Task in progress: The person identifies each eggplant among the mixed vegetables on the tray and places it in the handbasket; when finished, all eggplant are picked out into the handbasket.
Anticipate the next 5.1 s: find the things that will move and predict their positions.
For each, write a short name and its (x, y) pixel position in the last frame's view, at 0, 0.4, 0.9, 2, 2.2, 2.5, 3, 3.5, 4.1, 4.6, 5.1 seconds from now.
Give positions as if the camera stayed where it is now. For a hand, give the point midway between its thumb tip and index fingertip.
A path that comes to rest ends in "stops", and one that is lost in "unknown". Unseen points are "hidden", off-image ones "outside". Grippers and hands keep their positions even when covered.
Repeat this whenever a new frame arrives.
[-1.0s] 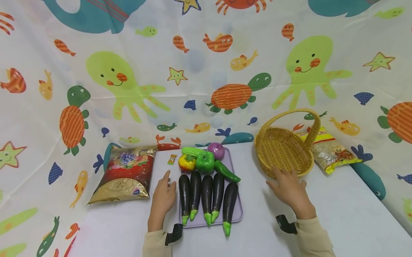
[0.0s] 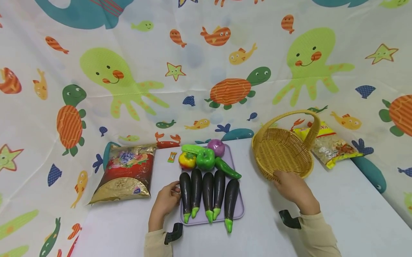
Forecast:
dark purple eggplant: (230, 203) (230, 203) (230, 203) (229, 199) (230, 199) (234, 200) (242, 198) (243, 194) (246, 194) (253, 194) (287, 166)
right hand: (270, 181) (268, 186) (255, 183) (226, 213) (230, 213) (235, 217) (251, 213) (255, 205) (263, 200) (273, 195) (312, 158)

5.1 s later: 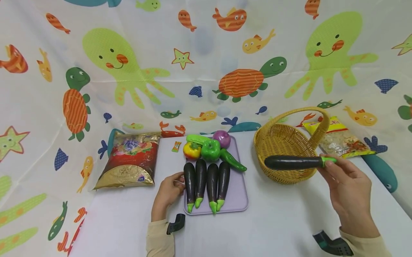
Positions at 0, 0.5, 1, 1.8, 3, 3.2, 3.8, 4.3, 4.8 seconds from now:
dark purple eggplant: (296, 163) (287, 145) (286, 141) (277, 137) (271, 154) (271, 155) (272, 161) stops
right hand: (324, 156) (311, 134) (308, 131) (299, 131) (266, 134) (265, 137) (262, 142) (262, 143) (265, 140)

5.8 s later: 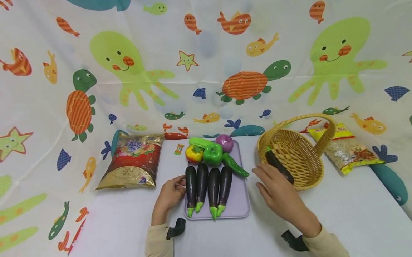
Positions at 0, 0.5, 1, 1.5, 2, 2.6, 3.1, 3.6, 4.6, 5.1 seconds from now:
dark purple eggplant: (225, 188) (225, 188) (225, 188) (227, 188) (225, 188) (225, 189) (227, 188) (232, 187) (242, 186) (243, 187)
right hand: (252, 178) (218, 206) (216, 210) (217, 208) (217, 208) (213, 211) (216, 210) (229, 211) (252, 199) (257, 198)

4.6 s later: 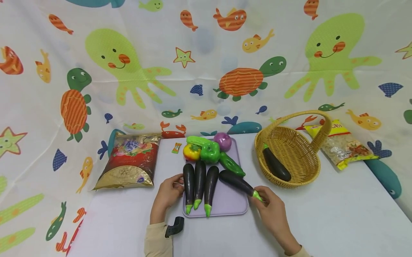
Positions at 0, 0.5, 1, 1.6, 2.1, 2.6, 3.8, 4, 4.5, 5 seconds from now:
dark purple eggplant: (239, 183) (241, 184) (244, 186) (252, 191) (277, 187) (290, 173) (294, 157) (292, 159) (285, 162) (284, 163)
right hand: (250, 196) (255, 195) (259, 189) (272, 184) (300, 170) (300, 148) (284, 135) (281, 138) (277, 142) (273, 143)

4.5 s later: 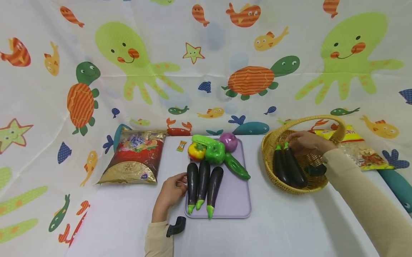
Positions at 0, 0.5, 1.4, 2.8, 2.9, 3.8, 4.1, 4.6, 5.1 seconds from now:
dark purple eggplant: (214, 189) (214, 189) (214, 189) (214, 189) (214, 189) (217, 187) (222, 186) (224, 187) (230, 188)
right hand: (285, 145) (281, 146) (275, 145) (234, 197) (223, 203) (209, 216) (219, 212) (232, 205) (241, 201)

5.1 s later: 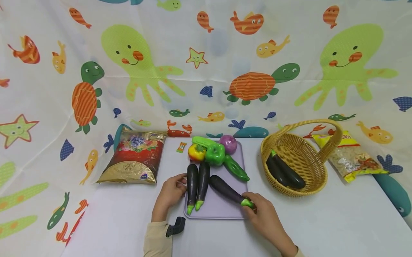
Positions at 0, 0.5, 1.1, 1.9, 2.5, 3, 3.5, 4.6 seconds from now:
dark purple eggplant: (229, 191) (229, 190) (233, 191) (240, 199) (273, 204) (306, 184) (303, 168) (299, 162)
right hand: (239, 204) (241, 200) (249, 195) (259, 190) (296, 187) (324, 160) (306, 142) (286, 142)

